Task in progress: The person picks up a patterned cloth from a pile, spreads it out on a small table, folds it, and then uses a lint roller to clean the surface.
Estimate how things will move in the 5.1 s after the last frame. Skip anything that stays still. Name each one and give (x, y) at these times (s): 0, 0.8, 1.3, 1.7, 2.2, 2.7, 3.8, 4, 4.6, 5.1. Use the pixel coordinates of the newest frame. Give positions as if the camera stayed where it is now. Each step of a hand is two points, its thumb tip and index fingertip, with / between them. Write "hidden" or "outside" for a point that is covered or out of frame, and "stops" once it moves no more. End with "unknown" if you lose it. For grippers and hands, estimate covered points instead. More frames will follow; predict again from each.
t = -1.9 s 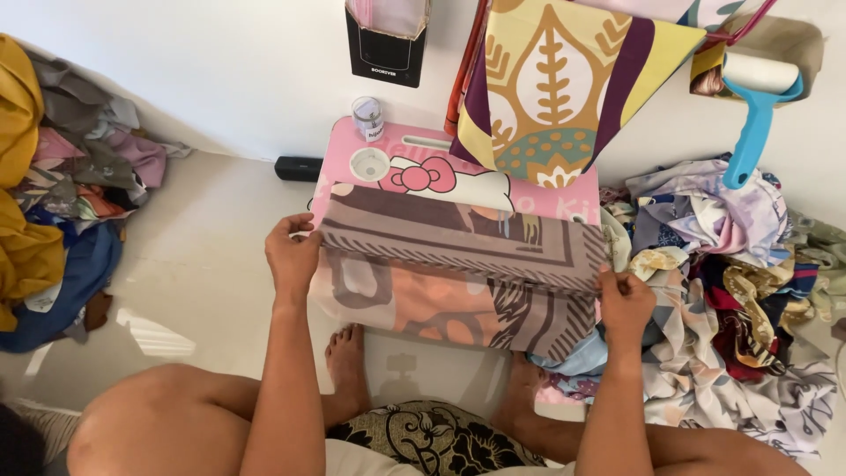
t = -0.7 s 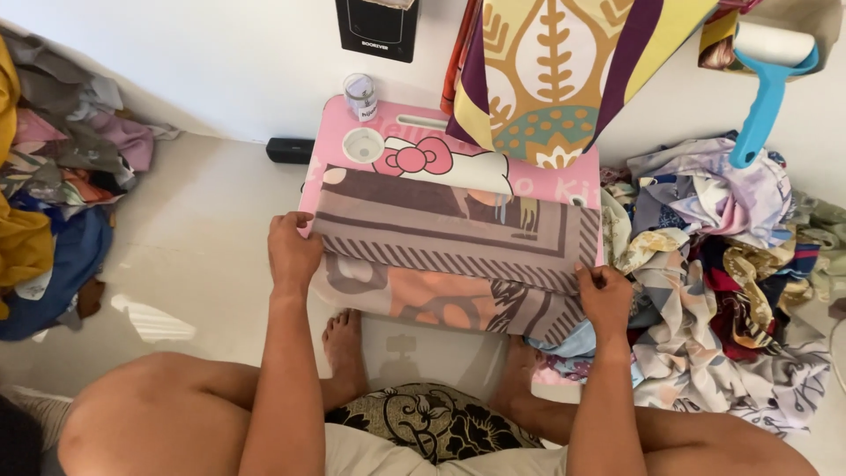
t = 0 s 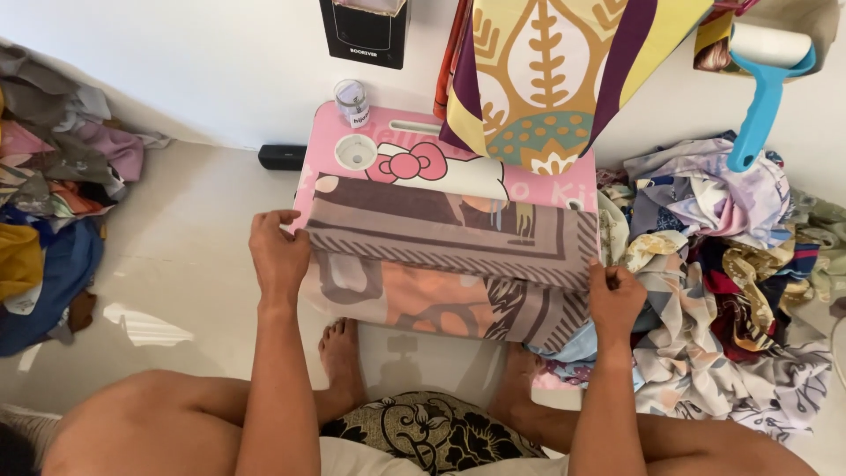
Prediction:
mauve and peach patterned cloth: (447, 260) (448, 264) (448, 262) (448, 261) (449, 253) (446, 257) (446, 233) (449, 232) (446, 242) (447, 239)
left hand: (299, 238)/(299, 220) (303, 249)/(297, 232) (302, 246)/(293, 231) (384, 217)/(387, 207) (441, 226)/(435, 195) (398, 216)/(384, 186) (364, 162)/(340, 136) (359, 155)/(335, 133) (310, 225)/(292, 210) (299, 277)/(281, 283)
right hand: (601, 259)/(596, 283) (591, 267)/(587, 286) (592, 265)/(592, 280) (529, 236)/(536, 219) (465, 237)/(474, 204) (519, 240)/(538, 209) (521, 192)/(545, 167) (525, 190)/(549, 165) (566, 256)/(589, 232) (528, 262)/(552, 235)

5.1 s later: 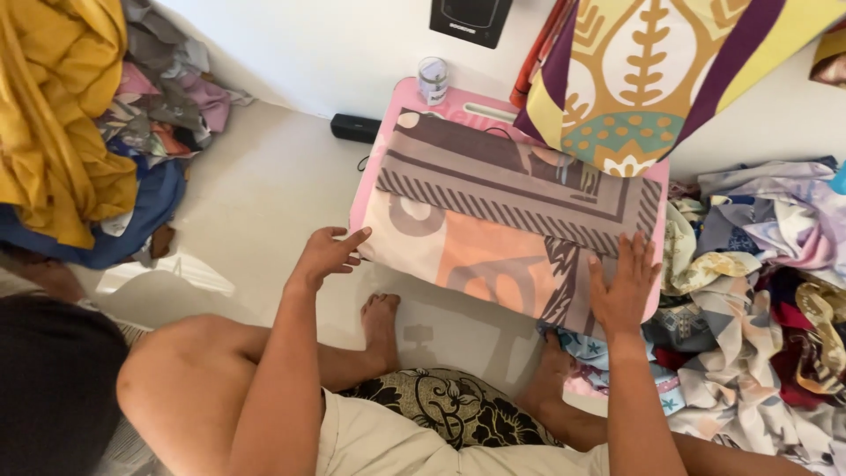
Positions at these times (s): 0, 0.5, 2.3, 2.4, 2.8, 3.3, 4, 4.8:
left hand: (361, 230)/(341, 235) (370, 257)/(361, 241) (372, 257)/(361, 241) (368, 258)/(362, 245) (361, 260)/(356, 253) (357, 262)/(351, 255) (358, 259)/(355, 245) (353, 265)/(358, 249)
right hand: (587, 257)/(618, 234) (420, 196)/(432, 166) unknown

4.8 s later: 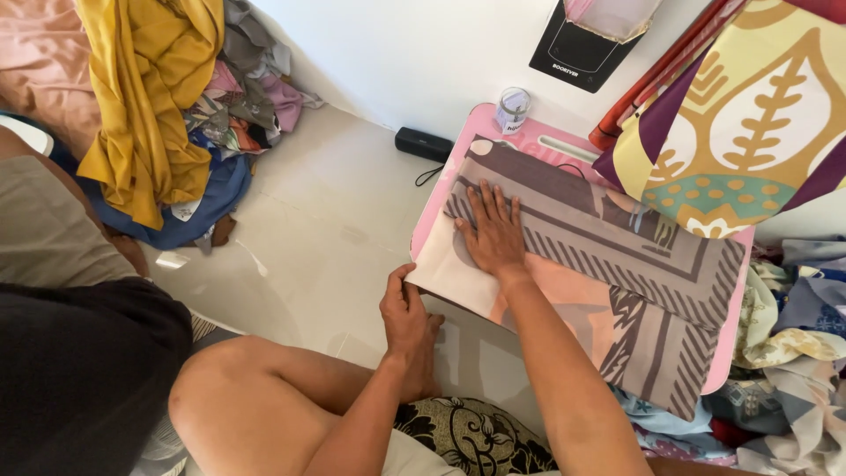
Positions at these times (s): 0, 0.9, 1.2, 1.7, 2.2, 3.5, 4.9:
left hand: (411, 290)/(418, 274) (408, 285)/(406, 280) (402, 284)/(396, 279) (445, 247)/(443, 227) (493, 223)/(478, 188) (488, 235)/(465, 195) (465, 234)/(467, 232)

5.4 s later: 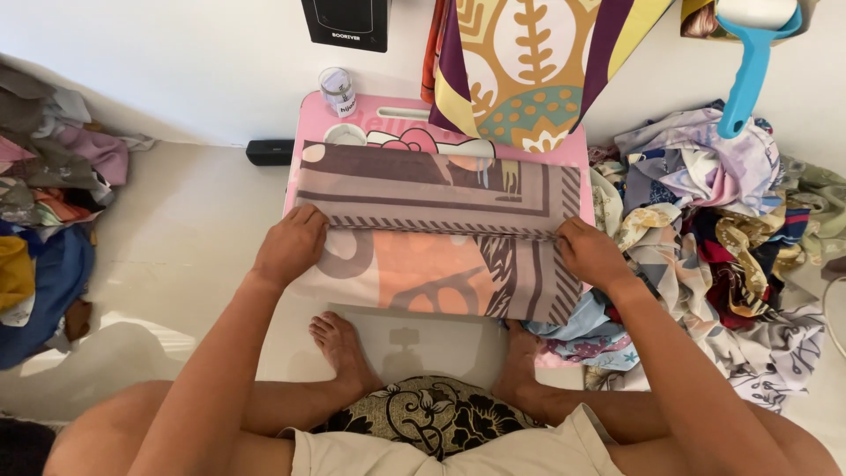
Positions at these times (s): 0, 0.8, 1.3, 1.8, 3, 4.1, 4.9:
blue-handled lint roller: (755, 48) (755, 48) (755, 48) (755, 48) outside (533, 200) (365, 179)
left hand: (321, 225)/(320, 225) (374, 208)/(372, 187) (412, 199)/(403, 164) (344, 183)/(323, 154) (348, 203)/(342, 166) (317, 221)/(318, 184) (299, 236)/(288, 222)
right hand: (563, 240)/(561, 237) (518, 217)/(520, 198) (475, 198)/(478, 165) (538, 195)/(562, 167) (827, 47)/(834, 44) (559, 204)/(559, 191) (388, 189)/(390, 173)

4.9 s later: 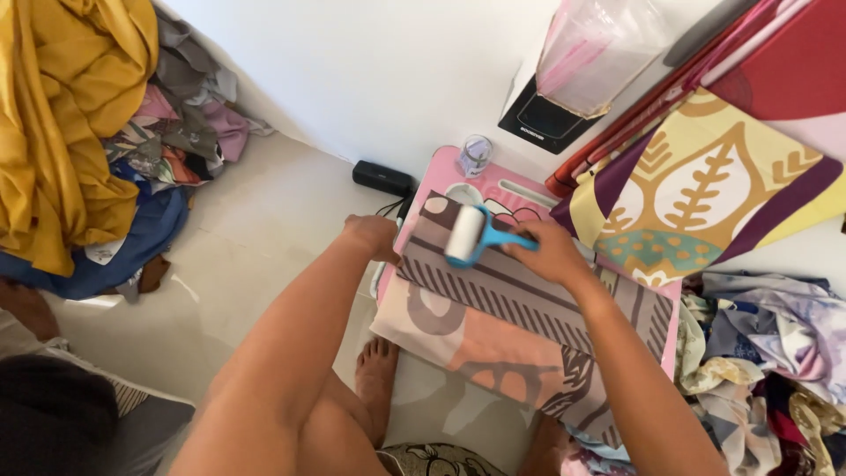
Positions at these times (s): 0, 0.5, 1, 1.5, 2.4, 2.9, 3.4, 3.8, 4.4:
blue-handled lint roller: (484, 237) (435, 239) (486, 229) (638, 296) (612, 316) (452, 246) (501, 235) (642, 295) (580, 307)
left hand: (398, 264)/(389, 245) (391, 230)/(383, 222) (418, 250)/(432, 220) (407, 260)/(424, 229) (386, 262)/(417, 209) (380, 216)/(394, 185) (417, 248)/(437, 216) (406, 261)/(426, 228) (403, 265)/(437, 216)
right hand: (506, 256)/(510, 240) (457, 256)/(461, 241) (505, 244)/(511, 232) (666, 307)/(671, 300) (643, 332)/(644, 322) (472, 260)/(476, 249) (518, 245)/(527, 242) (670, 305)/(684, 307) (615, 323)/(622, 316)

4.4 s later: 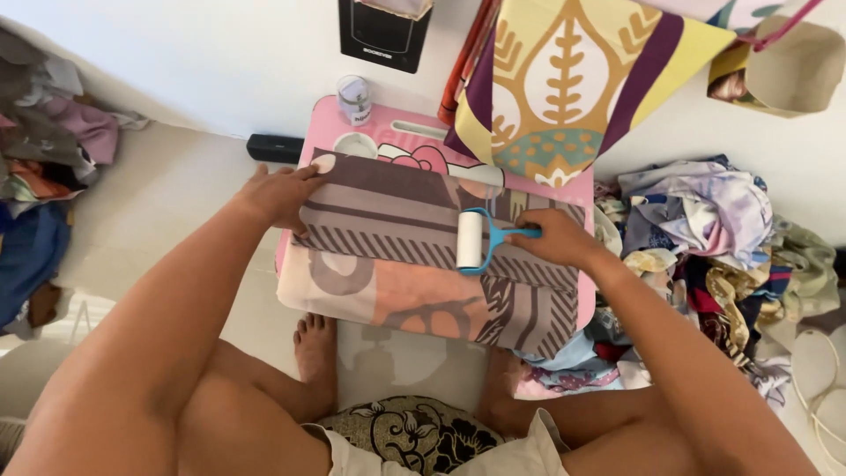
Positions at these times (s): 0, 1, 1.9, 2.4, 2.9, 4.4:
blue-handled lint roller: (489, 238) (574, 222) (323, 185) (357, 221) (383, 192) (469, 214)
left hand: (298, 237)/(323, 180) (294, 234)/(312, 175) (270, 214)/(260, 183) (269, 203)/(261, 181) (286, 188)/(294, 171) (296, 226)/(306, 180)
right hand: (513, 242)/(520, 235) (594, 224)/(605, 224) (347, 188)/(358, 184) (378, 225)/(388, 218) (399, 200)/(414, 195) (496, 216)/(503, 215)

